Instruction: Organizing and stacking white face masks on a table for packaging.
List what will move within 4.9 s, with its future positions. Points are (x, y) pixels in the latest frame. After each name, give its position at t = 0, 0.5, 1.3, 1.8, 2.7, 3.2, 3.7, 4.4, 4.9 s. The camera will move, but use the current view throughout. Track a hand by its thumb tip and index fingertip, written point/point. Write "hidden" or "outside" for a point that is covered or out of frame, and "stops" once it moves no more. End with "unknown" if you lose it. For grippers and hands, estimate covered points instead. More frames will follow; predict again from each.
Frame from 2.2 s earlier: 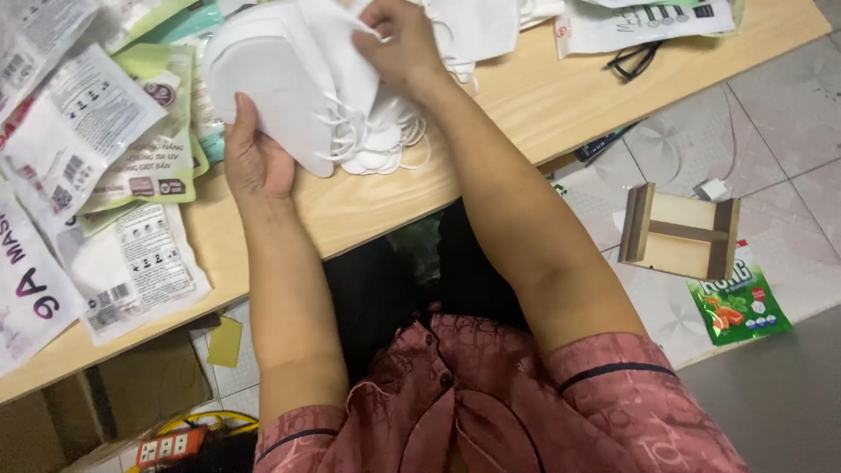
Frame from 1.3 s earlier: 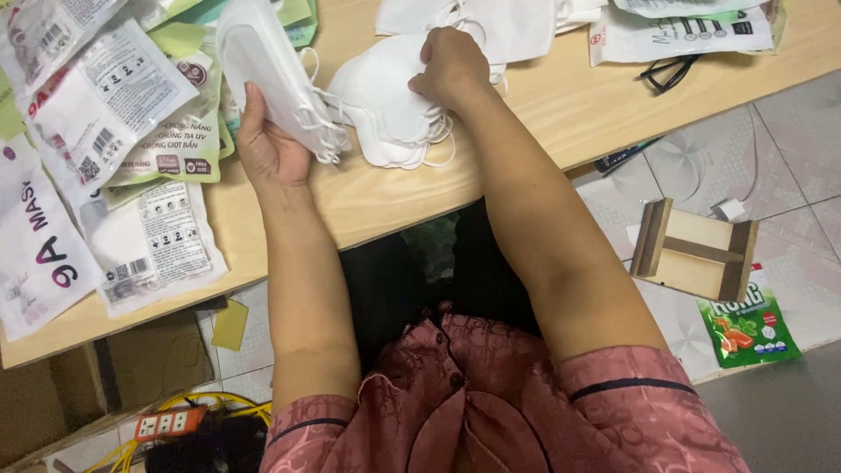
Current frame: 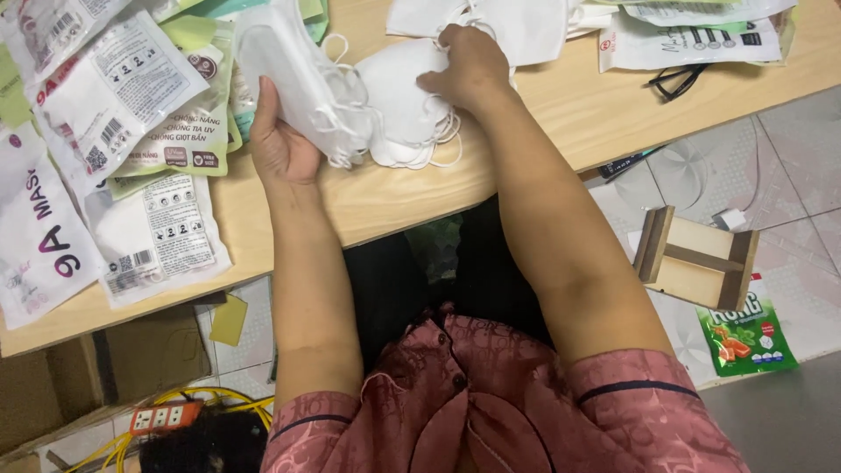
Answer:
stack of white face masks: (300, 85) (302, 77) (317, 85) (291, 96) (328, 92) (293, 88) (294, 83) (322, 91) (311, 105)
left hand: (265, 81)/(272, 60) (282, 87)/(280, 63) (282, 89)/(287, 63) (256, 88)/(264, 64) (282, 91)/(276, 64) (250, 87)/(262, 62) (255, 87)/(266, 61) (282, 84)/(270, 63) (260, 91)/(271, 61)
right hand: (422, 79)/(443, 41) (427, 81)/(447, 53) (348, 36)/(357, 32) (418, 93)/(436, 58) (380, 64)/(369, 57) (425, 88)/(439, 58) (426, 91)/(427, 80) (380, 59)/(367, 34) (398, 35)/(390, 14)

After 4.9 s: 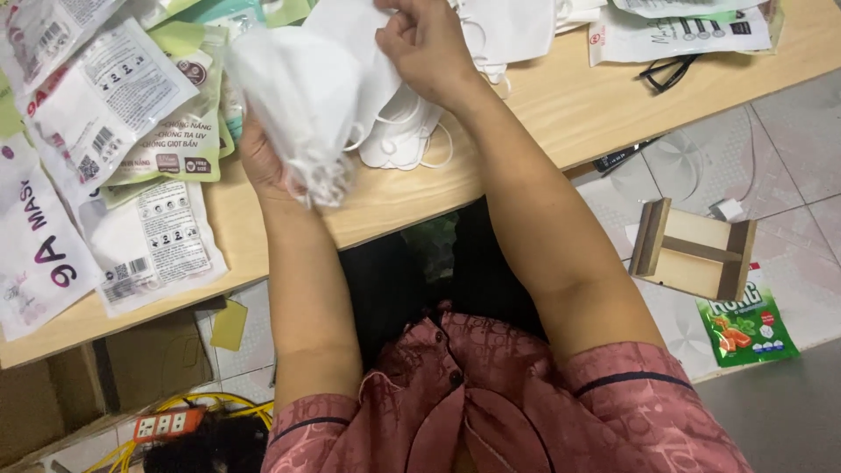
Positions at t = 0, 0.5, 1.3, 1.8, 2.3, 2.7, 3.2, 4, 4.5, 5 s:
stack of white face masks: (300, 105) (316, 101) (318, 114) (275, 83) (285, 91) (291, 80) (316, 81) (320, 79) (299, 114) (338, 51)
small bunch of white face masks: hidden hidden hidden (383, 94) (391, 88) (412, 38) hidden hidden hidden hidden
left hand: (248, 92)/(258, 63) (267, 89)/(265, 59) (269, 94)/(272, 63) (239, 87)/(246, 62) (230, 90)/(235, 67) (248, 79)/(236, 61) (239, 74)/(249, 65) (276, 73)/(266, 63) (307, 80)/(333, 67) (241, 89)/(295, 59)
right hand: (384, 32)/(375, 11) (345, 61)/(331, 32) (353, 76)/(347, 49) (397, 90)/(418, 64) (414, 59)/(416, 46) outside (364, 40)/(368, 47) (366, 40)/(364, 47) (354, 65)/(290, 8) (350, 45)/(369, 33)

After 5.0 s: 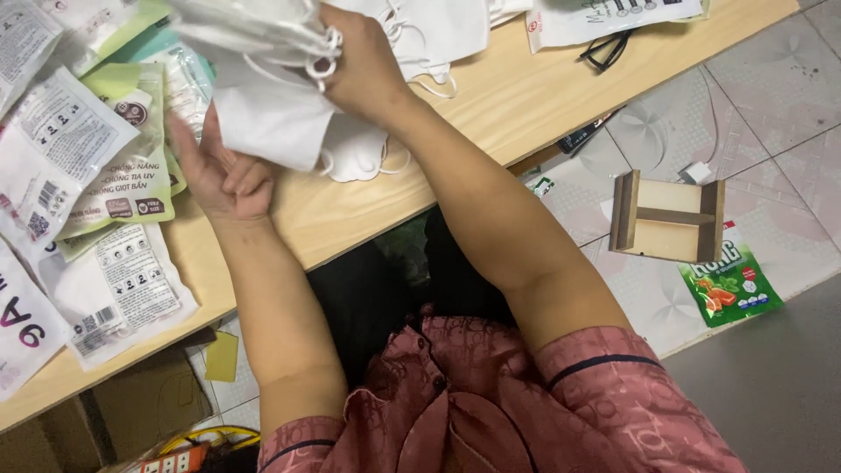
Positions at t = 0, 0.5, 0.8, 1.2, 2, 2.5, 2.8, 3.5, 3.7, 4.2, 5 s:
stack of white face masks: (263, 72) (299, 53) (272, 91) (270, 95) (246, 67) (260, 83) (249, 82) (250, 84) (245, 86) (262, 95) (253, 69)
left hand: (169, 124)/(222, 86) (271, 111)/(231, 76) (262, 108)/(236, 87) (255, 106)/(236, 89) (245, 116)/(189, 88) (260, 113)/(231, 91) (239, 112)/(205, 96) (261, 115)/(235, 98) (271, 110)/(244, 90) (268, 108)/(257, 97) (237, 78)/(274, 50)
right hand: (274, 66)/(292, 51) (308, 42)/(323, 31) (301, 91)/(307, 90) (316, 121)/(293, 45) (297, 105)/(283, 6) (313, 105)/(280, 20) (290, 116)/(274, 5) (262, 121)/(270, 9) (309, 117)/(264, 23) (274, 120)/(264, 8) (288, 36)/(281, 27)

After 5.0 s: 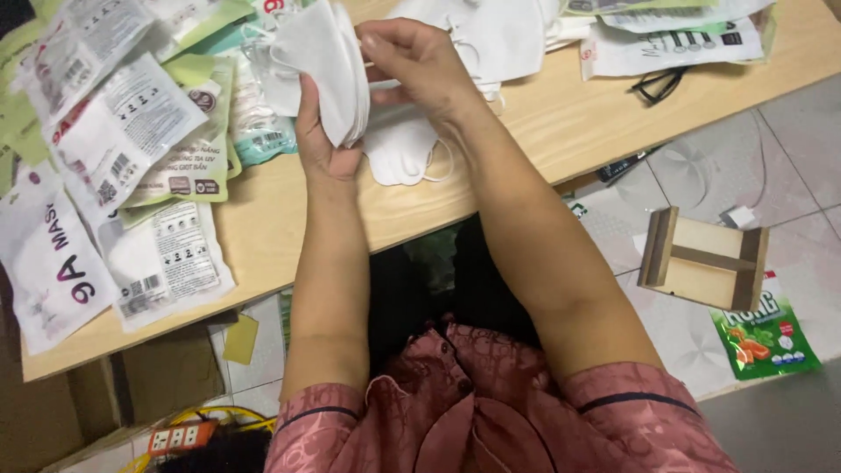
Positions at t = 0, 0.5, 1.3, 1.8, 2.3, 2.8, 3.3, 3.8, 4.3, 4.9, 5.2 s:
right hand: (362, 40)/(354, 32) (372, 64)/(363, 34) (365, 59)/(356, 46) (366, 68)/(356, 34) (367, 60)/(357, 31) (368, 53)/(355, 33) (371, 64)/outside (363, 61)/(356, 37) (357, 73)/(351, 37) (367, 62)/(358, 26) (359, 72)/(350, 40)

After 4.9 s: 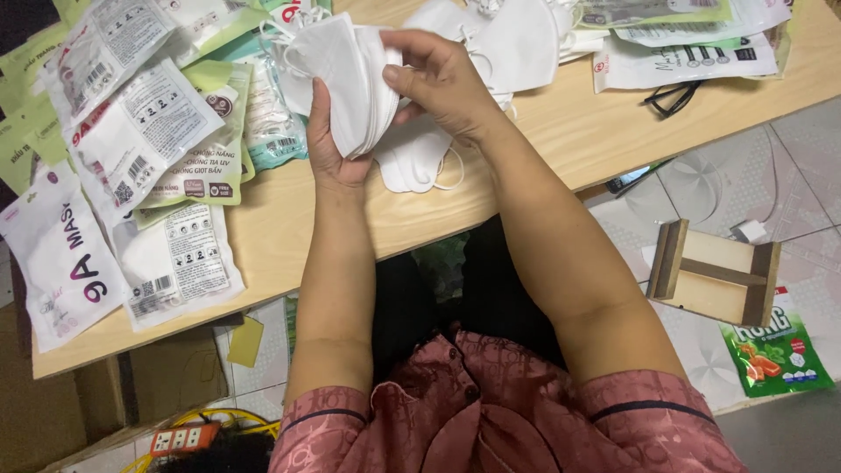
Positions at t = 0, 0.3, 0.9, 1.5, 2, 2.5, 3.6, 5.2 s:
stack of white face masks: (339, 81) (338, 82) (336, 80) (342, 79) (340, 79) (337, 77) (357, 84) (348, 73)
left hand: (317, 80)/(351, 53) (319, 81)/(350, 55) (317, 80)/(350, 54) (321, 81)/(355, 57) (318, 79)/(349, 55) (319, 78)/(351, 52) (343, 85)/(331, 54) (383, 90)/(363, 91)
right hand: (383, 71)/(375, 36) (375, 81)/(367, 50) (375, 111)/(368, 50) (386, 81)/(375, 3) (377, 73)/(367, 28) (374, 69)/(365, 48) (388, 93)/(395, 12) outside/(575, 4)

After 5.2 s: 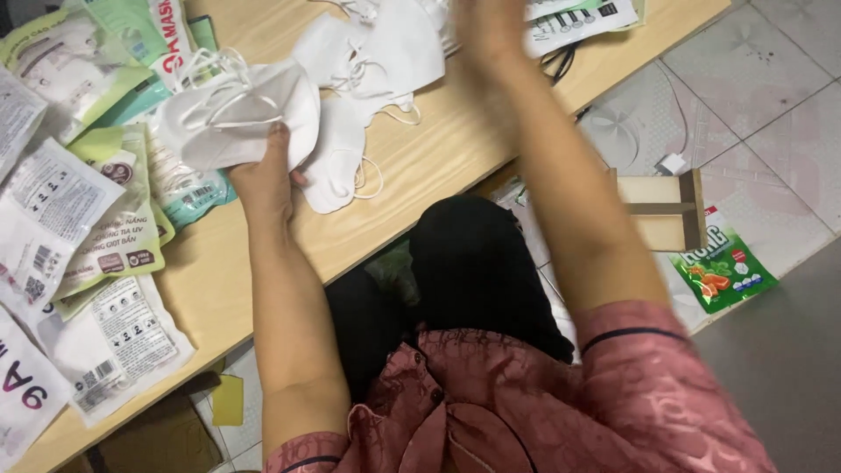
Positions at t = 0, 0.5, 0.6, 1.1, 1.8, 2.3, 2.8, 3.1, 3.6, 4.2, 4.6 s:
stack of white face masks: (243, 116) (226, 116) (228, 115) (144, 170) (239, 169) (276, 137) (281, 131) (280, 131) (295, 89) (434, 59) (419, 61)
green mask packaging pouch: hidden hidden hidden (314, 57) (365, 151) (365, 151) (365, 151) (373, 167) (285, 210) (300, 158) (303, 164)
left hand: (282, 124)/(265, 129) (269, 121)/(263, 130) (268, 119)/(266, 130) (181, 167)/(187, 163) (295, 180)/(280, 171) (288, 209)/(293, 183) (372, 244)/(329, 183) (363, 257)/(343, 214) (267, 261)/(274, 241) (323, 191)/(332, 187) (348, 194)/(341, 189)

